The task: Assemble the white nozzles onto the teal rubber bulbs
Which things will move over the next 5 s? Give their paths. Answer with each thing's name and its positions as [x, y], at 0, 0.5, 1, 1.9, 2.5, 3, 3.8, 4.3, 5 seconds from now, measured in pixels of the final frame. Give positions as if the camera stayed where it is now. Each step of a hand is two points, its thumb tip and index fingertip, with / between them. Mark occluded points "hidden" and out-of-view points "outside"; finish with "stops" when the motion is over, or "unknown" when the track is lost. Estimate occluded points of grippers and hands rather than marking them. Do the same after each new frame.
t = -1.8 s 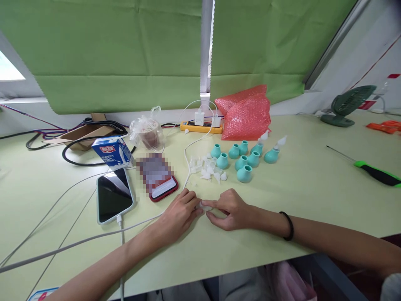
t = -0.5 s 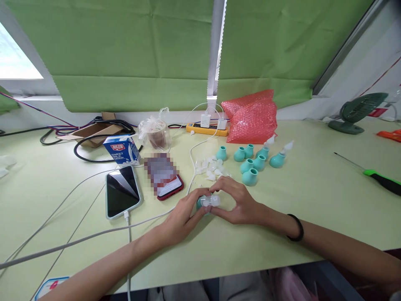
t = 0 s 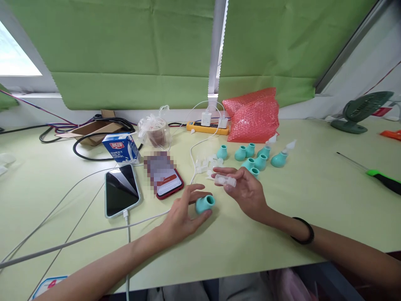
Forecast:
teal rubber bulb: [204, 204] [192, 205] [195, 208] [198, 211] [191, 203] [188, 200] [188, 203] [191, 207] [192, 207]
clear plastic connector: [225, 181] [216, 198] [215, 205] [212, 204] [209, 200] [206, 195] [207, 196] stops
white pointed nozzle: hidden hidden hidden hidden hidden [219, 189] [215, 192] [212, 191] [213, 194]
left hand: [208, 211]/[206, 190] [203, 208]/[202, 194] [212, 216]/[207, 201] [211, 214]/[208, 201] [205, 204]/[204, 199] [204, 200]/[203, 199] [204, 203]/[203, 197] [202, 205]/[203, 194] [204, 206]/[204, 197]
right hand: [224, 190]/[230, 185] [215, 205]/[205, 191] [216, 213]/[213, 203] [210, 204]/[210, 203] [216, 182]/[212, 179] [219, 192]/[217, 185] [218, 192]/[214, 187] [216, 188]/[214, 192] [216, 189]/[217, 199]

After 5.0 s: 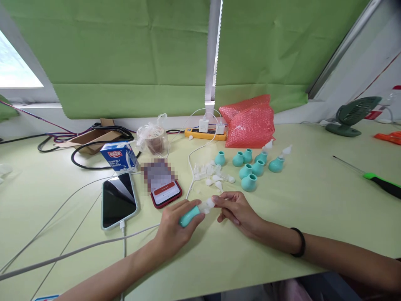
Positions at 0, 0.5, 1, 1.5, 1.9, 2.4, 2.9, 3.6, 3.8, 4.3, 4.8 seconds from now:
teal rubber bulb: [190, 216] [189, 219] [190, 220] [189, 224] [191, 226] [276, 193] [280, 178] stops
clear plastic connector: [204, 207] [205, 209] [207, 211] [207, 210] [208, 215] [290, 173] [287, 169] stops
white pointed nozzle: [211, 202] [213, 204] [214, 206] [217, 205] [219, 210] [300, 163] [293, 163] stops
left hand: [202, 215]/[203, 205] [204, 211]/[210, 211] [206, 213]/[208, 218] [200, 207]/[204, 220] [203, 213]/[209, 223] [203, 211]/[216, 214] [203, 211]/[214, 215] [205, 213]/[211, 218] [204, 209]/[209, 208] [203, 218]/[194, 216] [203, 213]/[197, 210]
right hand: [213, 197]/[216, 207] [215, 202]/[216, 213] [214, 200]/[222, 213] [212, 211]/[210, 207] [212, 214]/[215, 215] [288, 157]/[295, 166] [294, 153]/[301, 154] [227, 180]/[216, 172] [222, 183]/[211, 173] [207, 201]/[199, 191] [198, 190]/[198, 191]

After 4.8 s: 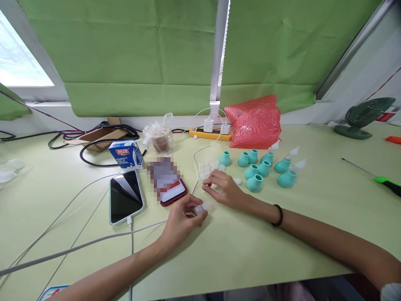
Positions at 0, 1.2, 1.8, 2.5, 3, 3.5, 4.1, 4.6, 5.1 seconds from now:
clear plastic connector: [200, 209] [203, 213] [205, 209] [209, 214] [208, 218] [209, 209] [209, 213] stops
left hand: [209, 212]/[203, 208] [211, 214]/[211, 211] [211, 213]/[211, 207] [214, 219]/[217, 211] [217, 220]/[222, 213] [212, 211]/[214, 206] [212, 217]/[210, 209] [213, 218]/[209, 208] [212, 219]/[210, 206]
right hand: [204, 188]/[204, 190] [215, 218]/[206, 209] [212, 217]/[204, 206] [212, 219]/[210, 215] [210, 219]/[214, 220] [215, 207]/[219, 223] [216, 208]/[222, 226] stops

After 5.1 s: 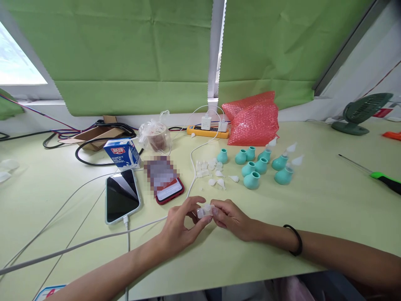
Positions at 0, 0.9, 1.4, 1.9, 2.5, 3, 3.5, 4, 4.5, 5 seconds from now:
teal rubber bulb: [252, 180] [252, 180] [251, 179] [250, 187] [222, 195] [222, 214] [211, 223] [210, 223] [213, 216] [190, 215]
clear plastic connector: [205, 212] [201, 212] [201, 204] [201, 206] [200, 205] [203, 218] [197, 220] [198, 225] [201, 203] [204, 204]
left hand: [208, 217]/[206, 204] [210, 210]/[206, 209] [210, 209]/[208, 204] [210, 214]/[205, 205] [208, 211]/[209, 203] [201, 204]/[198, 226] [190, 208]/[193, 222] [196, 210]/[188, 233] [206, 213]/[205, 206] [204, 211]/[203, 209]
right hand: [212, 208]/[219, 221] [212, 217]/[208, 208] [243, 180]/[243, 171] [254, 188]/[251, 186] [222, 202]/[212, 193] [220, 220]/[214, 214] [210, 225]/[205, 222] [208, 242]/[208, 233] [205, 227]/[202, 206] [219, 184]/[222, 182]

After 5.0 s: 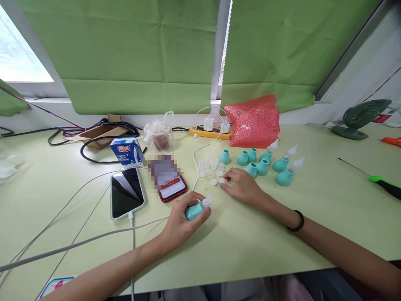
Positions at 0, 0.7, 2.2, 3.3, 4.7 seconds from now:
teal rubber bulb: [195, 212] [197, 214] [203, 215] [231, 150] [232, 150]
clear plastic connector: [207, 202] [212, 209] [212, 208] [234, 140] [235, 142]
white pointed nozzle: [223, 181] [222, 206] [219, 204] [237, 135] [236, 137]
left hand: [208, 208]/[206, 207] [212, 217]/[210, 219] [206, 214]/[210, 204] [205, 216]/[215, 204] [206, 207]/[206, 198]
right hand: [221, 183]/[224, 181] [224, 215]/[216, 209] [224, 213]/[212, 203] [238, 132]/[240, 138] [208, 178]/[207, 173]

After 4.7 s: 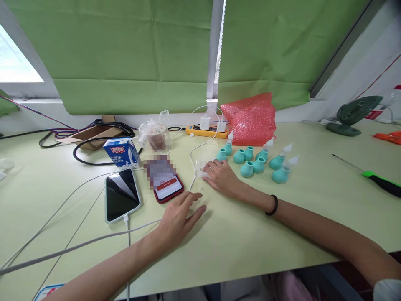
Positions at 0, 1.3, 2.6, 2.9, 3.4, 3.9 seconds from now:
left hand: [203, 207]/[203, 198] [202, 209]/[202, 204] [204, 209]/[204, 207] [204, 209]/[204, 207] [204, 209]/[204, 204] [204, 209]/[205, 204]
right hand: [205, 178]/[204, 173] [208, 208]/[204, 205] [212, 207]/[206, 203] [209, 204]/[208, 205] [209, 203]/[208, 204] [211, 206]/[208, 208]

